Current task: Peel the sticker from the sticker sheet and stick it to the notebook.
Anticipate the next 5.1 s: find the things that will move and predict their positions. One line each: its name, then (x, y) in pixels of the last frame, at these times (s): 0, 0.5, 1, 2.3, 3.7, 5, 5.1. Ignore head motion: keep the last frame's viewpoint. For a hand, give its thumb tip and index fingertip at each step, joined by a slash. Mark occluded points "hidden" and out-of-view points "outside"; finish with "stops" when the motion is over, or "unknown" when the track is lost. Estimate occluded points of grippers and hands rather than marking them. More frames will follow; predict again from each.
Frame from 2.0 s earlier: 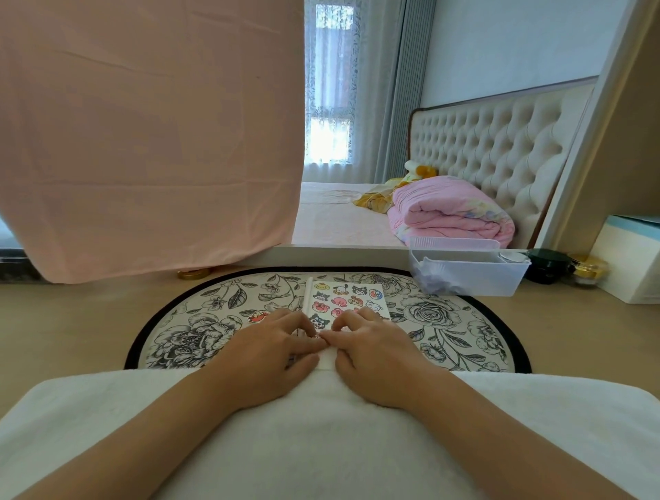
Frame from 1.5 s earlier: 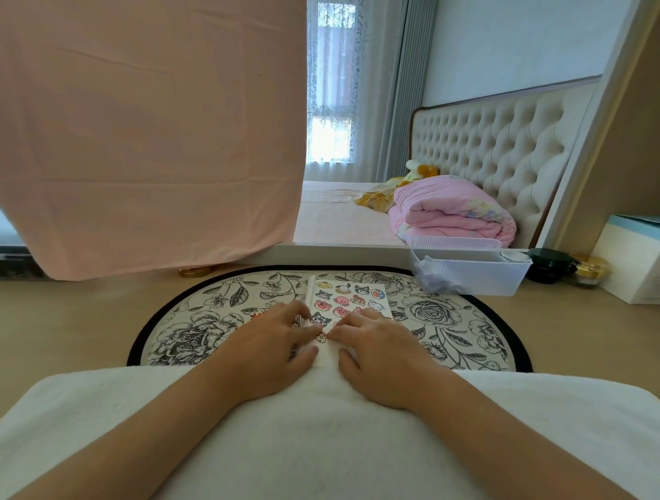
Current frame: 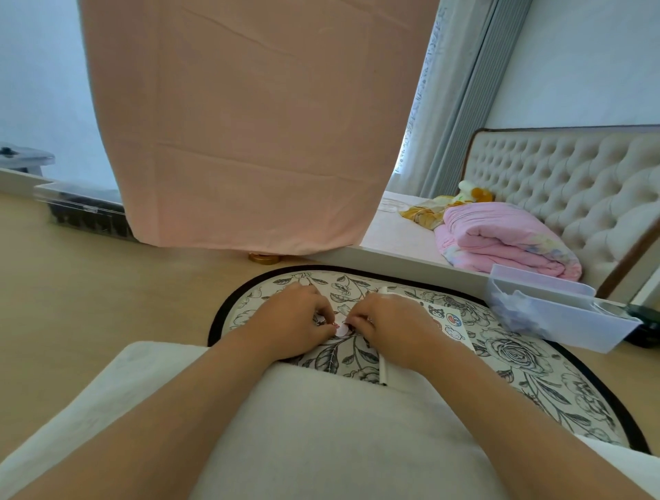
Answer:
pink cartoon sticker: (341, 329) (362, 312) (402, 324) (424, 322) stops
left hand: (340, 323)/(336, 317) (358, 309)/(358, 302) (402, 315)/(400, 316) (419, 312)/(426, 322) (421, 310)/(427, 318) (420, 320)/(422, 327) (420, 320)/(424, 328)
right hand: (349, 312)/(346, 318) (362, 294)/(360, 306) (405, 320)/(401, 320) (429, 313)/(427, 316) (434, 308)/(431, 313) (431, 318)/(426, 326) (431, 319)/(426, 327)

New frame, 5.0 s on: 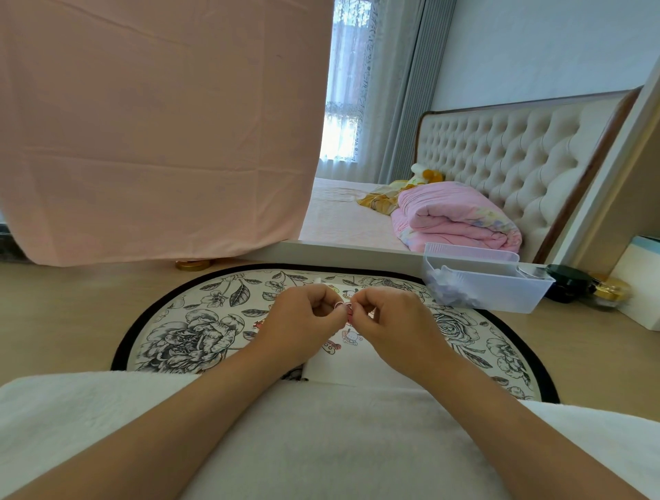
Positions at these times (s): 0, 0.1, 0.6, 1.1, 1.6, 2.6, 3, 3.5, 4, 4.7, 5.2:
pink cartoon sticker: (348, 309) (347, 309) (351, 306) (347, 305) (350, 300) (412, 270) (402, 276) (373, 299) (341, 302) (341, 312) (355, 309)
sticker backing paper: hidden hidden hidden hidden hidden (460, 256) (445, 254) hidden hidden hidden hidden
left hand: (343, 308)/(344, 315) (343, 308)/(346, 316) (349, 303)/(348, 309) (343, 304)/(346, 313) (346, 300)/(346, 309) (402, 271)/(404, 280) (393, 279)/(398, 288) (366, 296)/(375, 306) (333, 308)/(334, 320) (334, 316)/(330, 325) (340, 311)/(348, 307)
right hand: (352, 305)/(349, 313) (352, 306)/(348, 314) (356, 299)/(351, 314) (352, 300)/(348, 313) (356, 295)/(352, 301) (469, 250)/(467, 256) (453, 252)/(446, 246) (375, 299)/(375, 295) (348, 306)/(345, 311) (346, 307)/(350, 308) (363, 301)/(367, 309)

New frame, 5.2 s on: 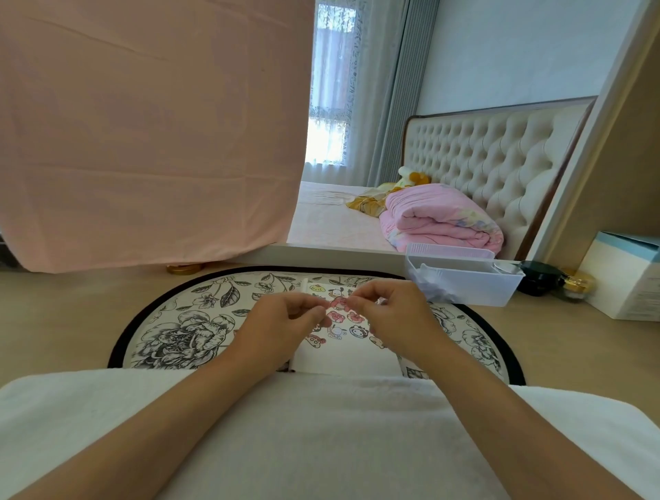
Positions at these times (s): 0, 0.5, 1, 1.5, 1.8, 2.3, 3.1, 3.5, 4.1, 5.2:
pink cartoon sticker: (338, 305) (338, 346) (335, 349) (340, 350) (343, 350) (341, 350) (342, 350) (343, 349) (337, 350) (337, 350)
left hand: (324, 307)/(332, 303) (323, 341)/(329, 318) (326, 348)/(339, 340) (324, 351)/(334, 352) (332, 353)/(347, 337) (331, 362)/(341, 357) (328, 360)/(337, 355) (338, 360)/(346, 334) (308, 322)/(317, 316) (253, 319)/(256, 314)
right hand: (345, 297)/(349, 304) (335, 336)/(350, 351) (332, 340)/(347, 349) (350, 352)/(333, 342) (355, 356)/(340, 345) (358, 357)/(343, 340) (361, 367)/(342, 365) (355, 365)/(338, 336) (346, 341)/(339, 331) (259, 312)/(267, 319)

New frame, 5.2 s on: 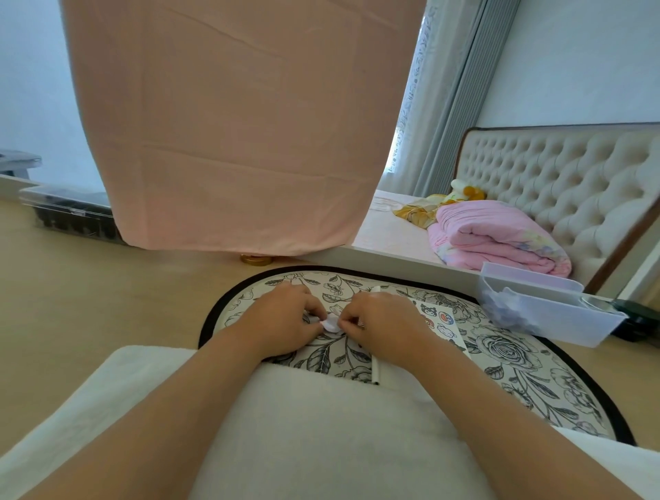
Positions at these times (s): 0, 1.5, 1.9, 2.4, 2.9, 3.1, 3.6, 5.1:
red cartoon sticker: (331, 323) (398, 340) (399, 341) (400, 330) (403, 329) (402, 332) (400, 330) (405, 324)
left hand: (329, 320)/(330, 316) (404, 338)/(404, 327) (400, 338)/(403, 341) (397, 328)/(399, 335) (399, 326)/(401, 329) (405, 330)/(405, 332) (396, 331)/(400, 336) (406, 324)/(410, 327)
right hand: (336, 315)/(341, 323) (400, 335)/(400, 335) (405, 336)/(403, 339) (403, 329)/(404, 334) (408, 323)/(404, 331) (405, 329)/(403, 335) (406, 329)/(402, 340) (407, 321)/(400, 331)

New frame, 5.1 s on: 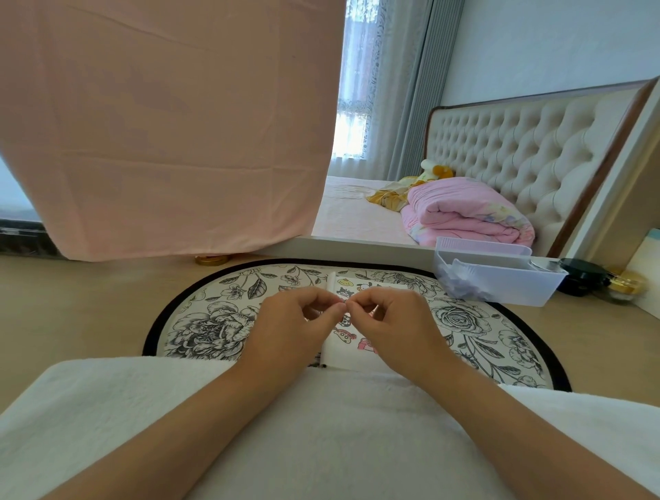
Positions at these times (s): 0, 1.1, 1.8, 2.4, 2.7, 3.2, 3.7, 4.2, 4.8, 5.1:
red cartoon sticker: (345, 305) (417, 279) (445, 267) (420, 272) (402, 293) (392, 310) (388, 308) (396, 310) (394, 340) (392, 343)
left hand: (346, 305)/(349, 307) (416, 276)/(421, 281) (438, 265)/(437, 273) (409, 274)/(416, 282) (395, 289)/(401, 303) (387, 307)/(386, 319) (383, 305)/(383, 320) (377, 303)/(382, 311) (381, 339)/(379, 319) (382, 340)/(384, 318)
right hand: (350, 302)/(343, 312) (423, 272)/(422, 277) (482, 243)/(480, 249) (427, 279)/(429, 263) (404, 295)/(406, 291) (399, 311)/(397, 312) (396, 304)/(398, 309) (400, 302)/(403, 315) (390, 329)/(403, 348) (388, 331)/(402, 348)

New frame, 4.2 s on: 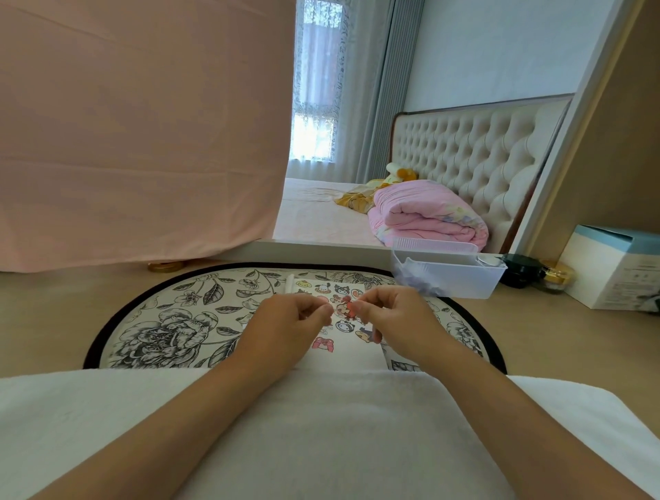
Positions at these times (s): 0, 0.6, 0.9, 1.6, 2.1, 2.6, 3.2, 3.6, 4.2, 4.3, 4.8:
red cartoon sticker: (348, 308) (348, 337) (347, 341) (350, 342) (348, 343) (349, 341) (350, 343) (351, 344) (350, 344) (350, 344) hidden
left hand: (329, 303)/(334, 310) (335, 338)/(334, 318) (335, 338)/(339, 317) (339, 344)/(356, 327) (339, 346)/(349, 335) (344, 351)/(351, 346) (340, 352)/(342, 346) (343, 355)/(345, 347) (338, 352)/(340, 344) (327, 334)/(331, 326) (248, 322)/(255, 313)
right hand: (351, 301)/(354, 313) (343, 328)/(356, 344) (342, 330)/(356, 345) (352, 343)/(348, 339) (356, 350)/(353, 350) (359, 353)/(341, 330) (362, 357)/(343, 348) (363, 354)/(348, 335) (362, 348)/(357, 348) (352, 340)/(345, 329) (257, 321)/(258, 309)

